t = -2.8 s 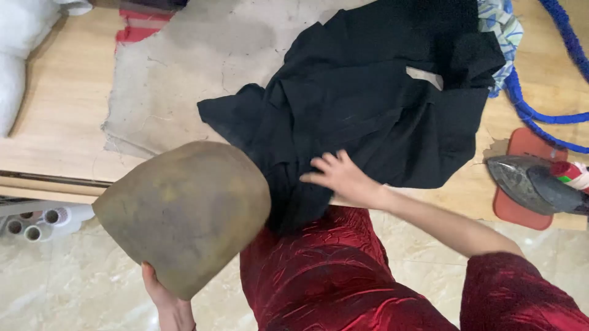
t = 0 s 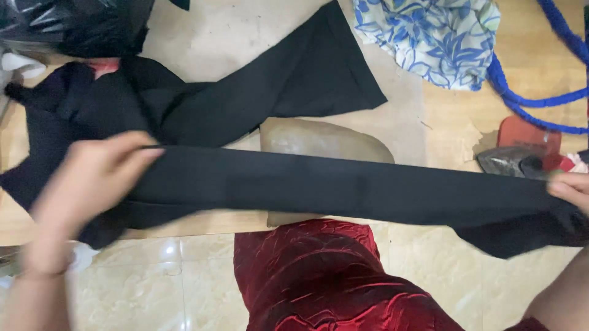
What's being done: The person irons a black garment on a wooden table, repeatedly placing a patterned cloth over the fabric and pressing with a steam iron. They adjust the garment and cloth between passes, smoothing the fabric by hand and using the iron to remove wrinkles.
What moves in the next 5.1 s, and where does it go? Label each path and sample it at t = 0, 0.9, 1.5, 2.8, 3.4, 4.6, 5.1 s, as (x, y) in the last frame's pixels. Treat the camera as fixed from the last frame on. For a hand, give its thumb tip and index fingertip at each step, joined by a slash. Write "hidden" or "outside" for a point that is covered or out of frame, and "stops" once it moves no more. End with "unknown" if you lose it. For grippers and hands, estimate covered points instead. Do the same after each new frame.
black trousers: (221, 156) (236, 149) (240, 143) (243, 138) (243, 137) (238, 136) (236, 135)
left hand: (153, 155)/(152, 153) (200, 138)/(150, 126) (179, 180)/(167, 174) (146, 221)/(145, 234) (241, 168)/(239, 145) (340, 151)/(336, 139) (311, 142)/(307, 136)

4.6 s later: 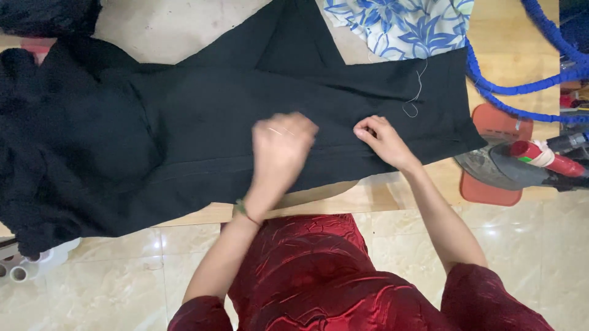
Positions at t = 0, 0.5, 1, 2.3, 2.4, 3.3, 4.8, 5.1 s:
steam iron with red handle: (514, 164) (514, 164) (514, 164) (489, 196) (461, 208) (296, 166) (508, 170) (507, 170)
left hand: (314, 136)/(310, 124) (283, 127)/(279, 121) (335, 193)/(328, 154) (309, 188)/(287, 160) (305, 191)/(279, 162) (213, 184)/(205, 162) (220, 215)/(216, 211) (213, 205)/(224, 197)
right hand: (356, 132)/(356, 130) (359, 114)/(362, 117) (377, 175)/(382, 153) (504, 197)/(508, 178) (476, 202)/(481, 184) (291, 173)/(309, 150) (490, 186)/(538, 143) (391, 159)/(375, 172)

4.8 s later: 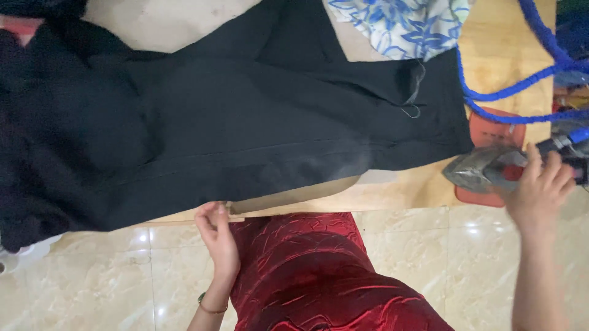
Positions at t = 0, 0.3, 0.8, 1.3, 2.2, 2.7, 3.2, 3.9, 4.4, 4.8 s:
black trousers: (212, 120) (212, 117) (218, 125) (177, 132) stops
steam iron with red handle: (504, 172) (506, 172) (506, 172) (506, 172) (506, 172) (506, 172) (506, 172) (502, 172) (435, 186) (265, 167)
blue and white floral cloth: (403, 26) (403, 26) (403, 26) (403, 26) outside (379, 95) (339, 75) (297, 133) (287, 119) (287, 119)
left hand: (219, 210)/(214, 206) (210, 200)/(220, 191) (222, 190)/(209, 191) (254, 196)/(257, 171) (303, 179)/(295, 147) (341, 120)/(335, 85) unknown
right hand: (484, 187)/(533, 146) (390, 157)/(373, 170) (468, 120)/(470, 136) (330, 166)/(326, 136) (435, 8)/(435, 12) (447, 35)/(429, 35) (405, 84)/(413, 78) (506, 190)/(517, 154) (446, 191)/(452, 146) (253, 182)/(270, 159)

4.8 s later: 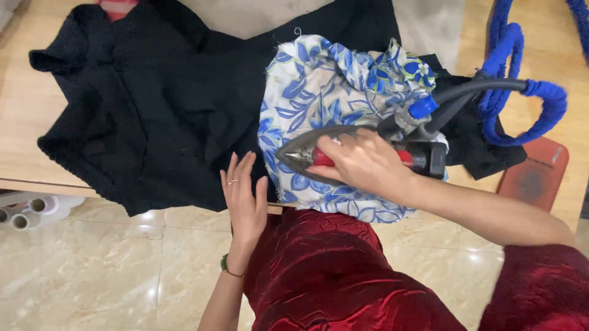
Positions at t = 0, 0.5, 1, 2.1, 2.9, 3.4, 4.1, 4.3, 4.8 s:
black trousers: (225, 110) (225, 110) (225, 110) (225, 110) (225, 110) (225, 110) (272, 100) (255, 103) (252, 106)
steam iron with red handle: (350, 156) (358, 152) (360, 152) (539, 193) (555, 187) stops
blue and white floral cloth: (341, 115) (341, 115) (341, 115) (358, 132) (415, 118) (475, 86) (470, 65) stops
left hand: (266, 177)/(257, 155) (245, 173)/(241, 156) (247, 165)/(247, 150) (285, 149)/(271, 135) (408, 209)/(420, 207) (265, 210)/(278, 212) (154, 164)/(175, 154) (42, 161)/(64, 138) (151, 168)/(147, 165)
right hand: (311, 172)/(330, 152) (327, 168)/(347, 149) (328, 171)/(346, 150) (561, 194)/(556, 191) (427, 187)/(433, 141) (571, 52)/(570, 38) (446, 157)/(413, 175) (444, 151)/(418, 166) (455, 164)/(462, 168)

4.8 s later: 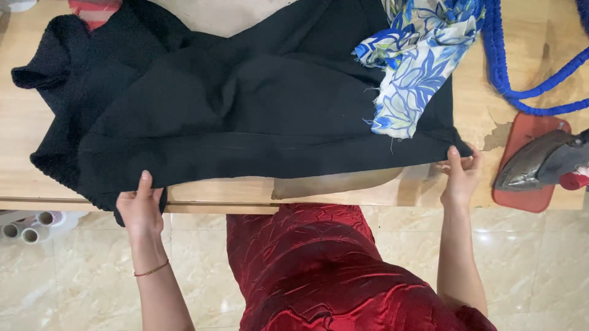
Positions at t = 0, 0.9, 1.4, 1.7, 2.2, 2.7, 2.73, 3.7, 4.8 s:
black trousers: (244, 106) (252, 103) (261, 84) (231, 50) (260, 102) (260, 105) (260, 105) (259, 103) (256, 94)
left hand: (149, 175)/(144, 173) (177, 163)/(174, 161) (95, 141)/(99, 155) outside (175, 170)/(177, 168) (213, 148)/(212, 141) (222, 140)/(218, 131) (220, 107)/(217, 111) (224, 151)/(230, 152)
right hand: (453, 148)/(460, 151) (432, 165)/(434, 156) (522, 117)/(525, 131) unknown

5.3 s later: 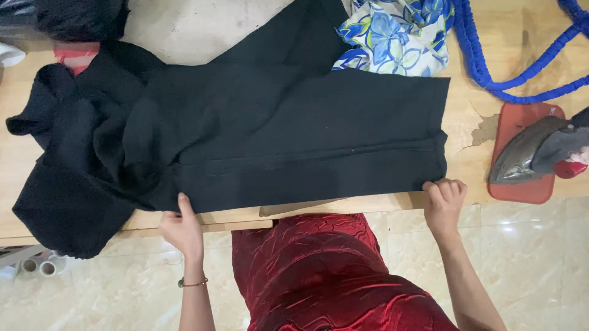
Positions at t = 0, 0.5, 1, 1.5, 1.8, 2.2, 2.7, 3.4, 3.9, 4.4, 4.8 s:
blue and white floral cloth: (394, 39) (394, 39) (394, 39) (394, 39) (397, 32) (400, 37) (355, 86) (375, 99) (394, 98) (404, 113) (366, 160)
left hand: (180, 196)/(191, 215) (291, 176)/(286, 164) (330, 183)/(323, 163) (359, 207)/(367, 172) (334, 197)/(321, 161) (275, 185)/(251, 164) (405, 125)/(384, 64) (351, 42)/(352, 56) (383, 74)/(358, 51) (230, 70)/(245, 54) (275, 219)/(278, 205)
right hand: (430, 183)/(425, 188) (369, 164)/(357, 155) (408, 173)/(398, 158) (393, 103)/(396, 94) (367, 64)/(380, 51) (438, 21)/(444, 37) (438, 85)/(438, 85) (369, 94)/(386, 61) (412, 51)/(410, 47) (506, 87)/(497, 60) (438, 199)/(432, 166)

